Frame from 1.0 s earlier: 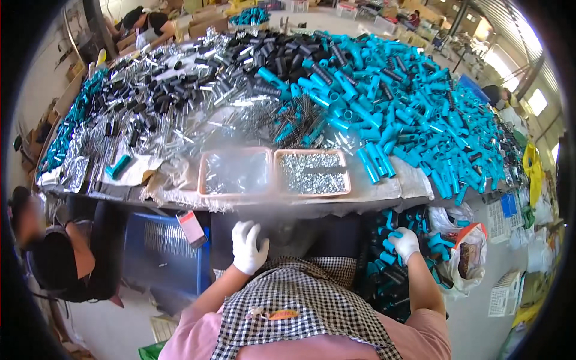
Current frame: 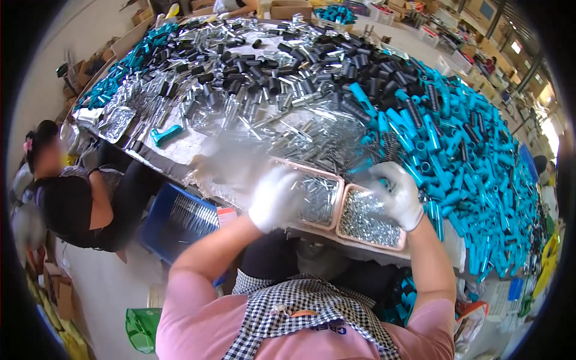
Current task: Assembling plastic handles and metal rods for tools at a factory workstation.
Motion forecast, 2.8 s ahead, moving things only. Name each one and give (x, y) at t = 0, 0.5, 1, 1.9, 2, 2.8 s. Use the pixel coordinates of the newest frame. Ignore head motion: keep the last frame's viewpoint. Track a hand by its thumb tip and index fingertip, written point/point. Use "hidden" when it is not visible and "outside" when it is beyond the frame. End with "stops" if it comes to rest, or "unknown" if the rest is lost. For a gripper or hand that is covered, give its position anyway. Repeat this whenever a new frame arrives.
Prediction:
bunch of silver metal rods: hidden hidden (339, 68) (301, 116) (301, 117) (344, 182)
left hand: (299, 193)/(300, 176) (322, 86)/(317, 82) (343, 82)/(339, 77) (292, 117)/(291, 115) (293, 118)/(291, 115) (339, 198)/(341, 188)
right hand: (375, 187)/(374, 175) (374, 218)/(376, 207) (419, 224)/(423, 216) (415, 215)/(418, 210) (415, 215)/(418, 210) (351, 175)/(338, 167)

